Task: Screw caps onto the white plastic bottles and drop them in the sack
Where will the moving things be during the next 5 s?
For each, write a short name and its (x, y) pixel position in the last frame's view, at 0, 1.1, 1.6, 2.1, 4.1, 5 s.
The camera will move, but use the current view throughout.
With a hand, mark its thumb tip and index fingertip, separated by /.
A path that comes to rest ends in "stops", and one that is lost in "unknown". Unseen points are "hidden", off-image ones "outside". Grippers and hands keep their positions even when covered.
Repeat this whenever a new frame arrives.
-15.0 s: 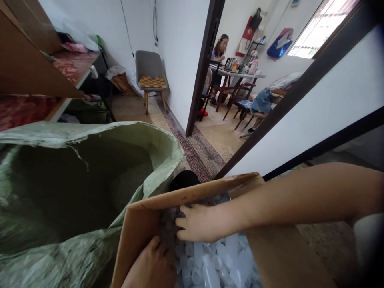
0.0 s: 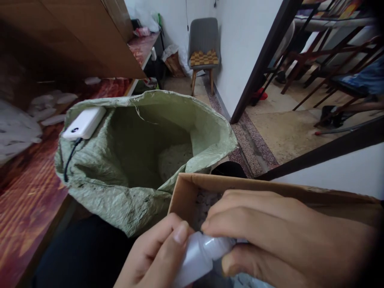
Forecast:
translucent plastic cap: (218, 246) (177, 160) hidden hidden hidden hidden
translucent plastic cap: hidden hidden hidden hidden (219, 195) (191, 200)
right hand: (223, 277)/(206, 247) (213, 254)/(209, 242) unknown

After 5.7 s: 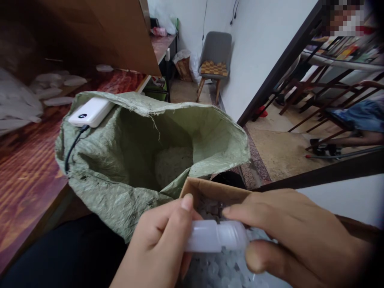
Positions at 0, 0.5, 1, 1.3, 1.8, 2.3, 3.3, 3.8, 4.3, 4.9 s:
white plastic bottle: (200, 237) (204, 249) (177, 155) hidden hidden hidden hidden hidden hidden hidden
translucent plastic cap: (233, 235) (236, 256) (195, 146) hidden hidden hidden hidden hidden hidden hidden
white plastic bottle: hidden hidden hidden hidden hidden (232, 218) (207, 229) (186, 192) (169, 161) hidden
translucent plastic cap: hidden hidden (279, 191) (290, 204) (275, 213) (276, 195) (240, 237) (234, 258) (186, 150) hidden
left hand: (196, 196)/(196, 250) (205, 204)/(202, 260) (185, 181)/(160, 146) outside unknown
right hand: (254, 265)/(232, 222) (250, 284)/(228, 234) (259, 196)/(254, 173) (267, 221)/(259, 194) (271, 223)/(265, 208) (284, 210)/(275, 191) (258, 263)/(235, 226) (252, 284)/(233, 229) (216, 262)/(212, 234) (239, 277)/(234, 282)

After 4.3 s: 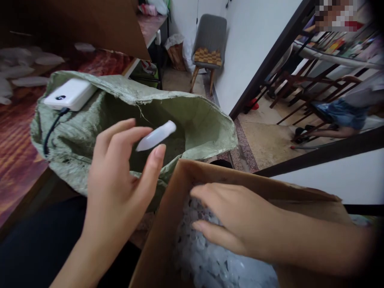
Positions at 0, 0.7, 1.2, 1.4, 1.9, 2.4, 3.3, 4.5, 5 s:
handful of translucent caps: hidden hidden (223, 231) (232, 271) (244, 248) (270, 204) (259, 174) hidden (242, 184)
white plastic bottle: hidden hidden hidden hidden hidden hidden (196, 181) (189, 202) (172, 148)
translucent plastic cap: hidden hidden hidden hidden hidden (236, 186) (234, 173) (217, 211) (190, 135)
left hand: (156, 156)/(144, 130) (213, 201)/(210, 193) (202, 197)/(201, 189) (198, 191)/(194, 188) unknown
right hand: (199, 230)/(197, 209) (222, 246)/(218, 251) (196, 219)/(207, 245) (201, 257)/(213, 285) unknown

